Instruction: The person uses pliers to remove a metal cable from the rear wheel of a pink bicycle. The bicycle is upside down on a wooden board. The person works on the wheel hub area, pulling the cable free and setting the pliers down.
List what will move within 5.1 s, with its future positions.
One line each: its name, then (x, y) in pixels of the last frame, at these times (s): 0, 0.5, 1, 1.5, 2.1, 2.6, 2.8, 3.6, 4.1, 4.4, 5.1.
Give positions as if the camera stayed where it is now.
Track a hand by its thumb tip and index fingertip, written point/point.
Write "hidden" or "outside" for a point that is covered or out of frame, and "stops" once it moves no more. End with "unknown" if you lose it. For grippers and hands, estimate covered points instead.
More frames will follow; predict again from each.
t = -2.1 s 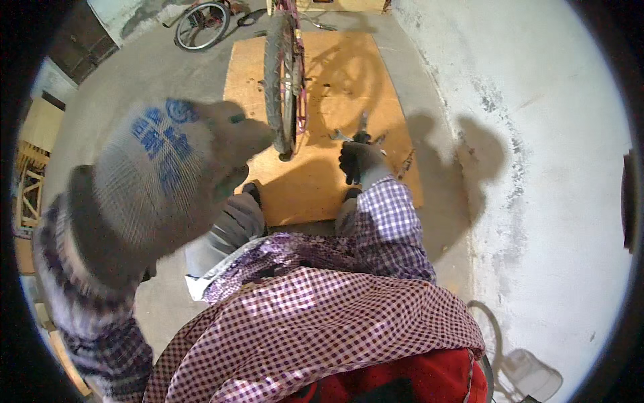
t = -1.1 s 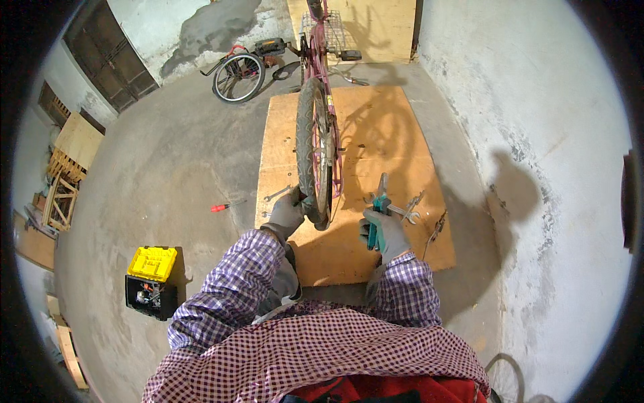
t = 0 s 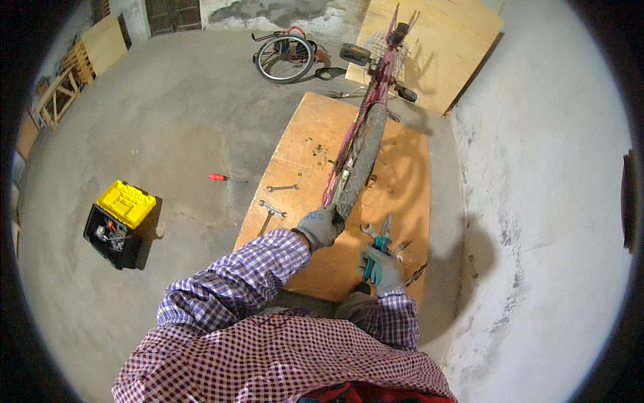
teal-handled pliers: (380, 244) (378, 213) (369, 204) (370, 206) (372, 208) (375, 210) stops
left hand: (340, 226)/(334, 218) (346, 232)/(346, 200) (349, 233)/(346, 207) (346, 238)/(344, 215) (349, 239)/(342, 224) (353, 245)/(342, 222) stops
right hand: (371, 245)/(371, 245) (354, 220)/(365, 216) (339, 207)/(358, 200) (338, 215)/(356, 205) (339, 215)/(359, 205) (344, 216)/(360, 207) stops

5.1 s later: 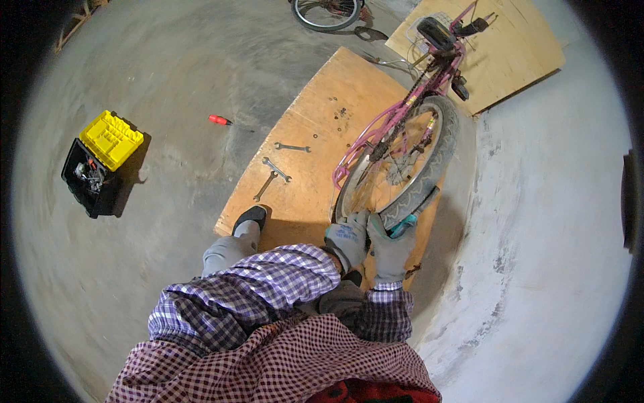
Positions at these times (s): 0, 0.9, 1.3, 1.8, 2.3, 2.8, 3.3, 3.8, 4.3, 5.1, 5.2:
teal-handled pliers: (409, 221) (428, 218) (432, 225) (448, 237) (449, 230) (449, 228) (443, 225) (418, 218) (413, 213) (409, 212) (406, 212)
left hand: (365, 242)/(360, 214) (383, 221)/(382, 219) (366, 240)/(367, 206) (375, 235)/(373, 226) (385, 244)/(377, 225) (371, 244)/(373, 226) (371, 248)/(367, 226) (363, 239)/(360, 222) (364, 242)/(363, 201) (361, 234)/(363, 212) (358, 228)/(358, 209)
right hand: (369, 220)/(391, 209) (390, 209)/(418, 205) (393, 217)/(416, 213) (407, 233)/(436, 225) (412, 225)/(431, 218) (405, 227)/(431, 216) (395, 228)/(419, 215) (377, 215)/(397, 209) (375, 209)/(394, 203) (371, 212)/(394, 203) (370, 212)/(392, 203)

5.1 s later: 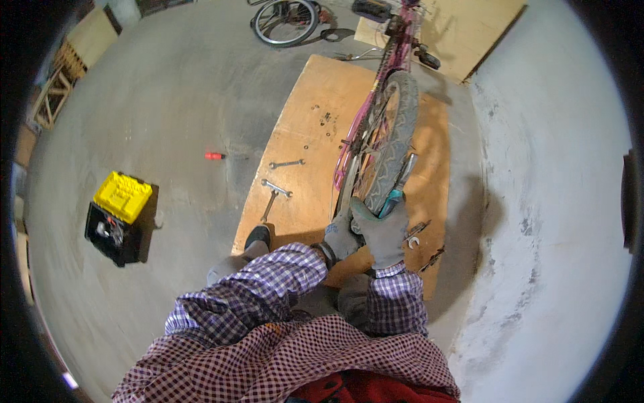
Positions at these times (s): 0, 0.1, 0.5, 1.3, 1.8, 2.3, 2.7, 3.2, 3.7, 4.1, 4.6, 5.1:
teal-handled pliers: (395, 193) (393, 194) (376, 189) (372, 186) (371, 186) (372, 186) (368, 198) (396, 204) (416, 208) (416, 205) (424, 183) (408, 133)
pink bicycle: (384, 116) (384, 116) (388, 114) (387, 116) (387, 116) (387, 116) (386, 119) (376, 123) (375, 128) (374, 127) (369, 126) (352, 127)
left hand: (365, 229)/(362, 207) (361, 224)/(358, 205) (350, 222)/(349, 201) (337, 205)/(346, 197) (340, 210)/(347, 200) (342, 214)/(348, 203) (345, 220)/(349, 207) (345, 226)/(341, 207) (349, 227)/(342, 209) (347, 226)/(340, 208) (343, 230)/(337, 210) (330, 239)/(330, 233)
right hand: (354, 203)/(378, 188) (354, 203)/(377, 189) (344, 200)/(373, 186) (342, 201)/(369, 187) (340, 200)/(369, 183) (339, 200)/(370, 184) (342, 212)/(365, 202) (376, 218)/(381, 218) (400, 218)/(401, 213) (398, 220)/(404, 213) (420, 200)/(423, 188) (425, 148)/(421, 130)

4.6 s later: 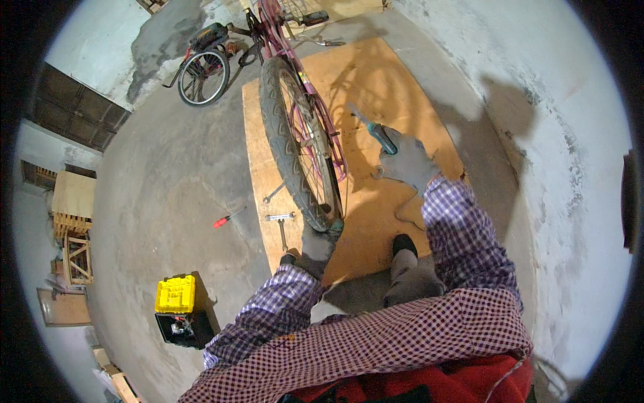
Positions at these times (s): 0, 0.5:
teal-handled pliers: (377, 132) (337, 97)
pink bicycle: (299, 119) (289, 130)
left hand: (339, 223)/(325, 208) (332, 238)/(330, 232)
right hand: (384, 152)/(381, 137) (363, 96)/(347, 85)

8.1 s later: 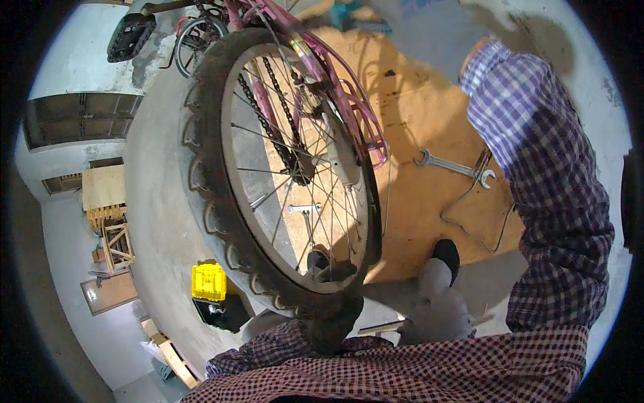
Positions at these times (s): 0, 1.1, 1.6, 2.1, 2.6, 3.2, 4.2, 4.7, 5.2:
teal-handled pliers: (344, 16) (433, 170) (435, 188) (473, 316) outside (349, 322) hidden hidden hidden
pink bicycle: hidden hidden (299, 140) (302, 125) (312, 166) (286, 145) (300, 141) (296, 147) (294, 145)
right hand: (408, 30)/(391, 9) (425, 197)/(427, 183) (426, 228)/(422, 202) (398, 321)/(416, 259) outside outside/(323, 380) (367, 161)/(366, 141) (361, 159)/(357, 144) (363, 156)/(359, 144)

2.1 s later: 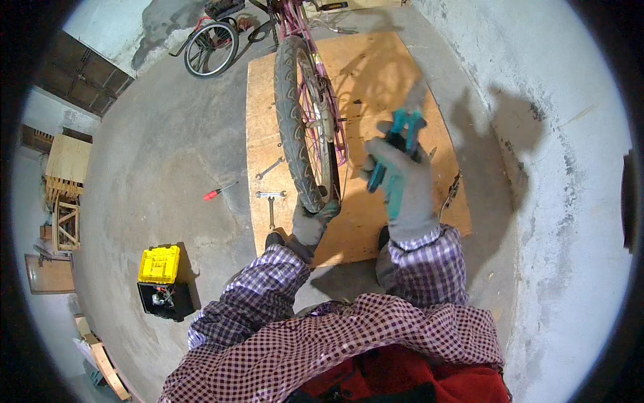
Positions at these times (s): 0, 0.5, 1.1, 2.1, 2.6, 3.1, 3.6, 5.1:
teal-handled pliers: (404, 126) (153, 183) (347, 142) hidden hidden hidden hidden (363, 183)
pink bicycle: (306, 101) (309, 122) (296, 107) (299, 114) stops
left hand: (334, 205)/(322, 189) (320, 206)/(311, 188) (329, 206)/(317, 187) (319, 215)/(313, 196) (320, 221)/(314, 199) (307, 214)/(312, 202) (319, 225)/(311, 203) (325, 222)/(316, 203)
right hand: (371, 141)/(375, 129) (262, 252)/(258, 191) (322, 196)/(330, 182) (337, 141)/(337, 131) (334, 135)/(332, 128) stops

